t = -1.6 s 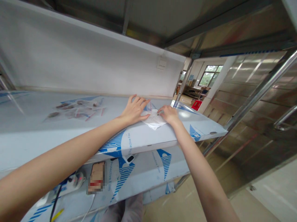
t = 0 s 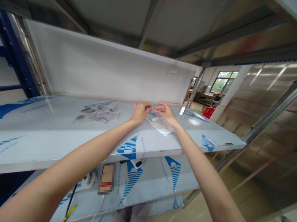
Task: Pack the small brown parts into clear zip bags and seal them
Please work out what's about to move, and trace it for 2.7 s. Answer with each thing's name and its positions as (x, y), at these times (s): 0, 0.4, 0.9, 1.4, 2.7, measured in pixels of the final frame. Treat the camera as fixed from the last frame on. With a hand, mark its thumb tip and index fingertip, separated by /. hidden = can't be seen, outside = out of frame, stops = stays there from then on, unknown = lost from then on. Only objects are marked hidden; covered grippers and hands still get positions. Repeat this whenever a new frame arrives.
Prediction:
left hand: (153, 107)/(153, 109) (154, 107)/(154, 109) (151, 104)/(151, 106) (154, 109)/(154, 110) (117, 106)/(120, 104)
right hand: (154, 111)/(157, 107) (154, 111)/(162, 106) (155, 110)/(156, 111) (154, 112)/(154, 113) (154, 116)/(151, 114)

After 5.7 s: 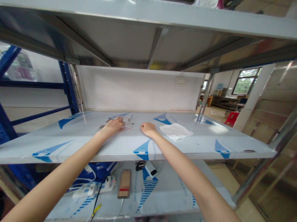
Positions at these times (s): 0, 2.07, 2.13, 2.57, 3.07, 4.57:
clear zip bag: hidden (146, 123) (145, 120) (153, 119) (165, 118) (169, 119)

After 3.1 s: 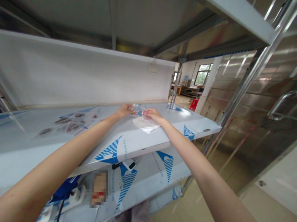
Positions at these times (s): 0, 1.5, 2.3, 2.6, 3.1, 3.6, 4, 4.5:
clear zip bag: (138, 110) (142, 111) (144, 112) (143, 112) (143, 111) (141, 113) (140, 112) (123, 114)
small brown part: hidden (136, 113) (141, 115) (146, 121) (146, 121) (146, 121) (146, 121) hidden
left hand: (136, 112)/(137, 111) (138, 112)/(138, 112) (140, 111)/(139, 114) (141, 115)/(141, 111) (140, 114)/(139, 116) unknown
right hand: (144, 114)/(141, 113) (146, 118)/(146, 116) (146, 118)/(145, 117) (146, 117)/(145, 117) (145, 114)/(143, 113) (144, 115)/(143, 117) (142, 112)/(143, 115) (124, 113)/(124, 116)

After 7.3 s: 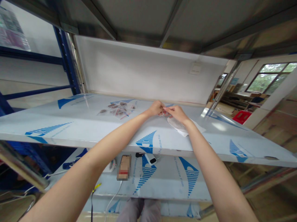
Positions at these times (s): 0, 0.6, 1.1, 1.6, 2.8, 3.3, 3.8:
clear zip bag: (165, 113) (168, 113) (173, 111) (173, 109) (178, 110) stops
small brown part: (162, 111) hidden hidden (168, 110) (172, 115) (178, 122) (178, 122)
left hand: (165, 110)/(167, 112) (168, 110)/(167, 112) (172, 108)/(168, 107) unknown

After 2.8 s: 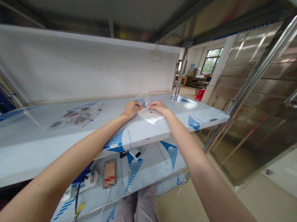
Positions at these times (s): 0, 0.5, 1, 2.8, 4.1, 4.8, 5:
clear zip bag: (145, 102) (145, 102) (145, 102) (129, 103) (139, 102) (140, 104) (141, 104)
small brown part: (141, 107) (148, 114) stops
small brown part: (100, 110) (100, 110) (100, 110) (100, 110) hidden (136, 100) (133, 99)
left hand: (142, 107)/(142, 108) (142, 107)/(141, 107) (140, 106)/(140, 107) (90, 112)/(95, 112) (141, 102)/(136, 104) (140, 102)/(139, 105) (136, 99)/(137, 102)
right hand: (148, 108)/(147, 107) (147, 107)/(146, 105) (146, 106)/(146, 106) (130, 99)/(131, 108) (139, 101)/(139, 102) (141, 102)/(141, 105) (144, 102)/(144, 104)

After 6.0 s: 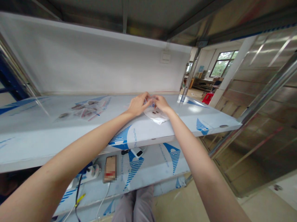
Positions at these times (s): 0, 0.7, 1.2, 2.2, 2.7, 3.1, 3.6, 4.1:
small brown part: hidden (144, 98) (146, 101) (148, 104) (149, 105) (156, 113) stops
left hand: (152, 99)/(150, 98) (148, 100)/(145, 93) (145, 98)/(146, 97) (150, 103)/(151, 103) (151, 104)/(149, 104) (150, 103)/(149, 105) (150, 104)/(150, 104) (153, 104)/(151, 107)
right hand: (153, 101)/(148, 99) (155, 104)/(154, 103) (155, 109)/(155, 107) (158, 107)/(157, 105) stops

